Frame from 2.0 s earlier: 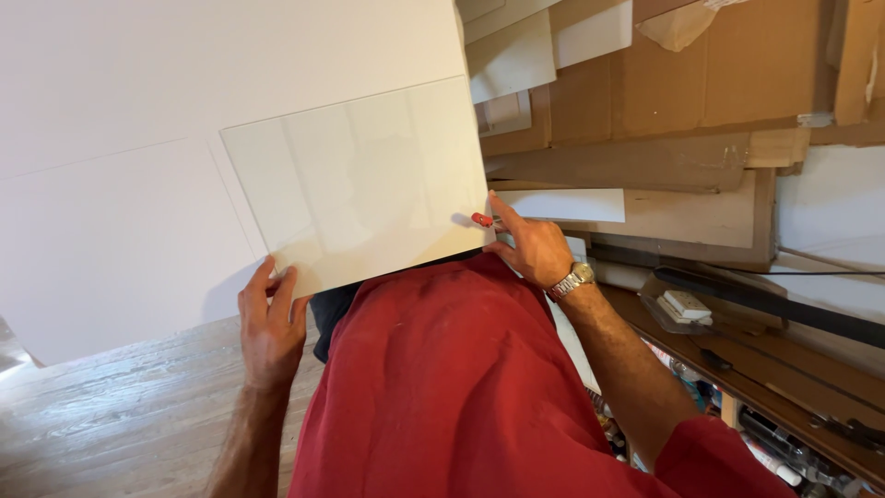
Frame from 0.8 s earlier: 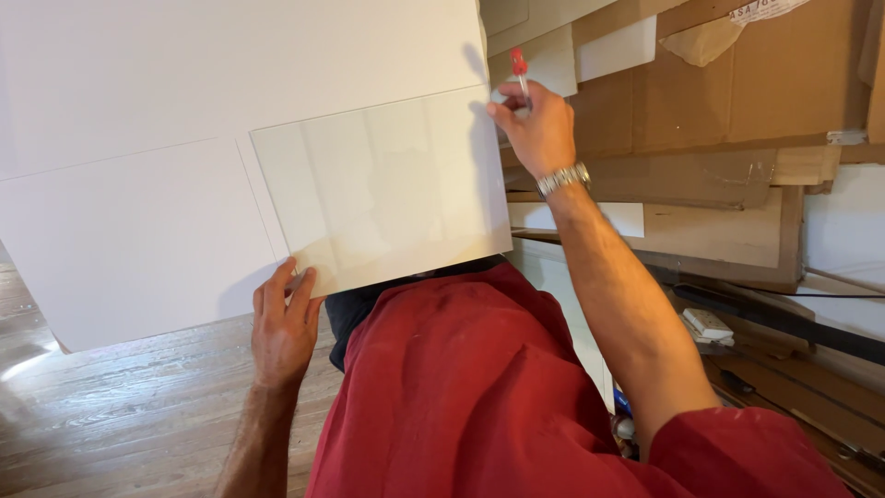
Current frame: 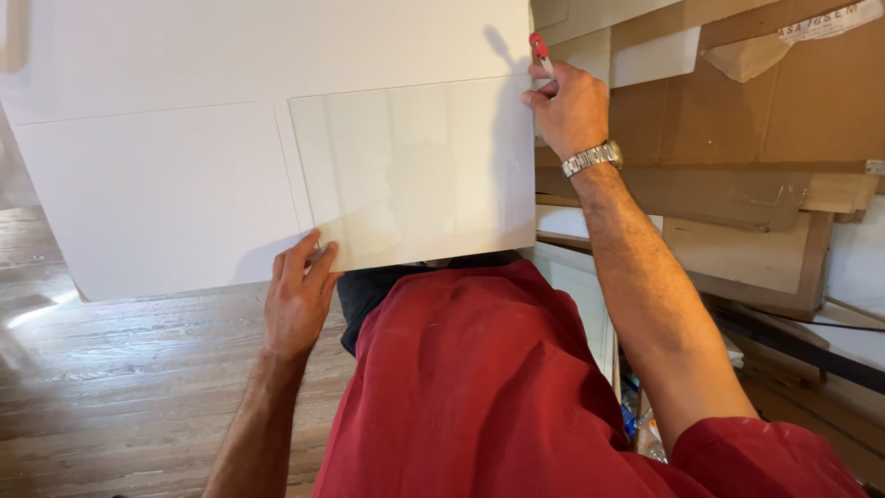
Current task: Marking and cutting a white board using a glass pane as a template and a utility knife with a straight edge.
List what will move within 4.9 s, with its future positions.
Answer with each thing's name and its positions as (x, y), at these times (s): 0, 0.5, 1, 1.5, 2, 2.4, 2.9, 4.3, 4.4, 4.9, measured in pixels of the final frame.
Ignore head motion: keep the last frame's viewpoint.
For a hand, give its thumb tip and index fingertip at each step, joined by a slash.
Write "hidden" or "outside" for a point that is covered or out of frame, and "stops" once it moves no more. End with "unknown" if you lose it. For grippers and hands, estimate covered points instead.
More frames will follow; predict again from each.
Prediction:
left hand: (337, 267)/(331, 243) (343, 268)/(335, 247) (338, 269)/(335, 248) (340, 266)/(336, 248) (338, 268)/(334, 248) (338, 269)/(334, 247) (331, 269)/(331, 247) (429, 228)/(428, 134) stops

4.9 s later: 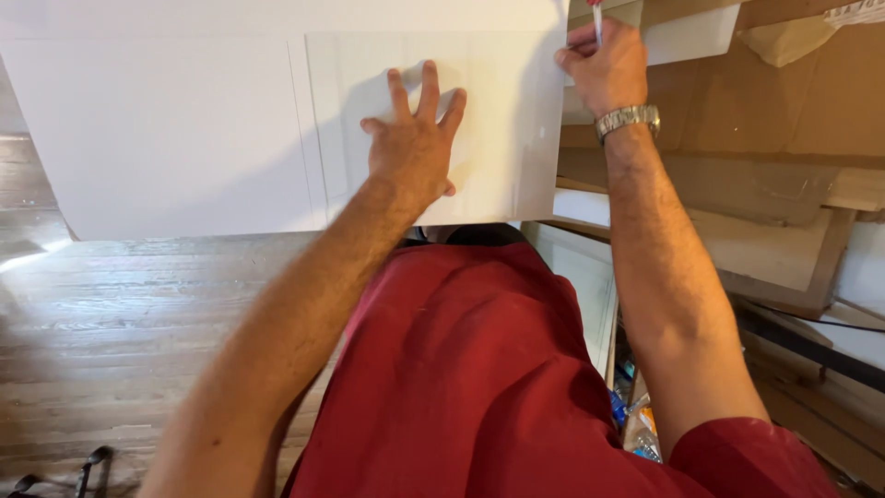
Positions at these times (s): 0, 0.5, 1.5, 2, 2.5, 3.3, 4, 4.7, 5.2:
pen with red cap: (597, 21) hidden hidden hidden (588, 9) (585, 24) outside outside outside
left hand: (451, 196)/(458, 89) (451, 200)/(457, 91) (451, 198)/(457, 91) (451, 199)/(456, 93) (452, 195)/(458, 89) (445, 189)/(456, 95) (434, 187)/(453, 108) (434, 178)/(445, 117) (451, 193)/(458, 91)
right hand: (558, 54)/(568, 43) (558, 55)/(575, 60) (556, 53)/(571, 52) (554, 54)/(567, 54) (557, 52)/(562, 43) (559, 60)/(566, 48) outside outside outside

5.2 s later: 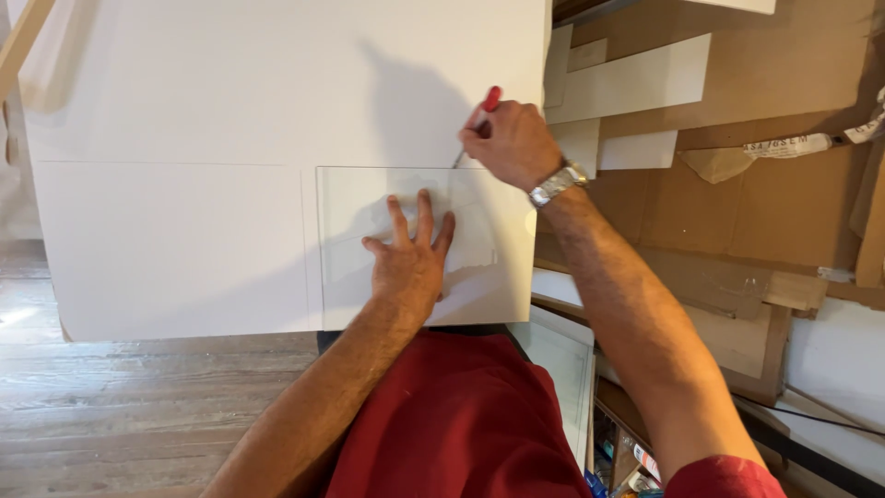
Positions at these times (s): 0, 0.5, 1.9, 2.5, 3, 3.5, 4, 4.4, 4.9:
pen with red cap: (476, 127) (577, 129) (286, 305) (267, 178) (330, 87) (418, 205) (233, 230) (197, 221) (153, 223)
light wooden picture frame: (19, 44) (19, 44) (19, 44) (19, 44) (19, 44) (19, 44) outside outside outside
left hand: (440, 300)/(448, 215) (439, 300)/(447, 212) (468, 255)/(437, 213) (433, 282)/(443, 210) (426, 254)/(436, 209) (133, 184)/(114, 133) outside outside outside
right hand: (463, 130)/(468, 141) (566, 129)/(592, 149) (268, 323)/(281, 316) (259, 192)/(275, 191) (299, 107)/(313, 121) (410, 219)/(406, 238) (204, 232)/(208, 259) (154, 213)/(152, 242) (102, 211)/(95, 215)

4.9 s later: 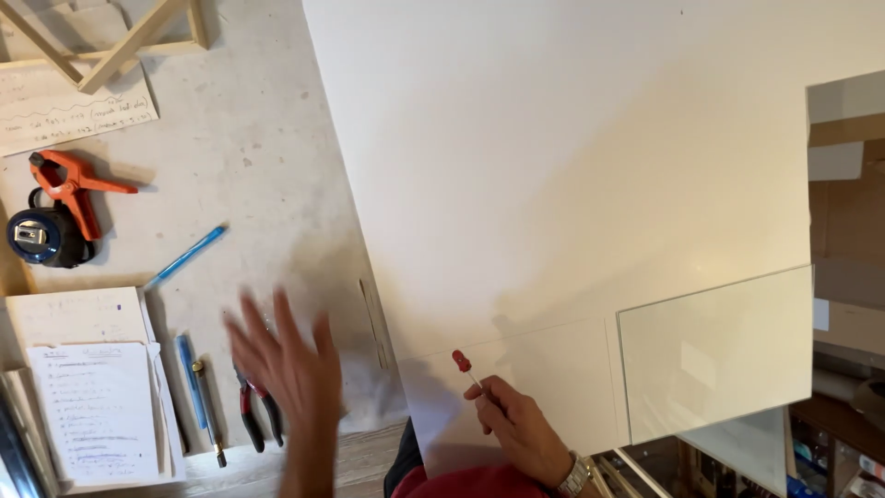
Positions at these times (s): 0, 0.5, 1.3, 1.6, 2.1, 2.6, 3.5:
clear glass pane: (716, 354) (716, 354) (716, 354) (716, 354) (729, 370) (733, 371) outside
pen with red cap: (474, 379) (523, 374) (340, 352) (253, 377) (255, 403) stops
red and black pliers: (257, 404) (182, 371) hidden hidden (177, 388) stops
clear plastic sleeve: (245, 359) (198, 344) hidden hidden (210, 368) stops
left hand: (322, 310)/(280, 285) (252, 384)/(229, 356) (384, 386)/(391, 368) (344, 395)/(319, 394) (672, 432)/(636, 397) (654, 420)/(629, 396) (397, 331)/(375, 303)
right hand: (483, 400)/(469, 401) (557, 407)/(537, 408) (685, 447)/(665, 425) (802, 393)/(797, 376) (817, 362)/(799, 340) (863, 368)/(835, 358) outside

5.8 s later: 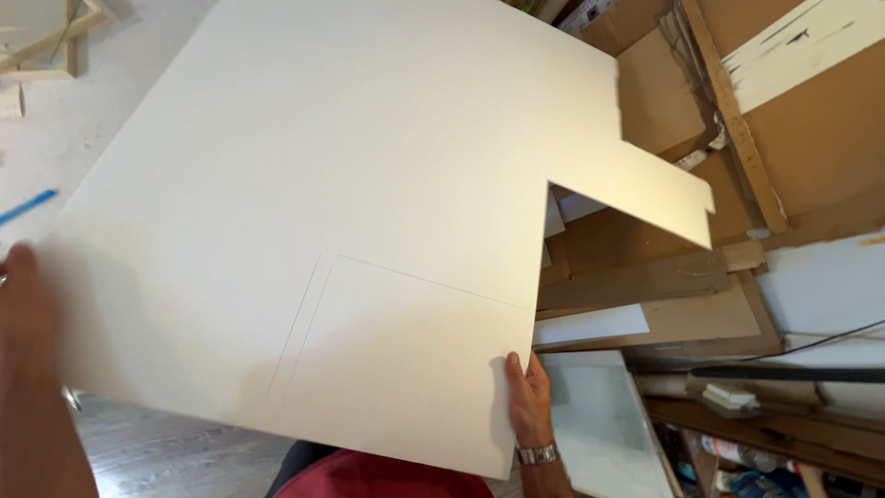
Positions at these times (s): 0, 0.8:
large white board: (353, 208) (403, 196)
left hand: (17, 247)/(29, 244) (194, 340)/(179, 316)
right hand: (511, 355)/(501, 342) (375, 355)/(373, 365)

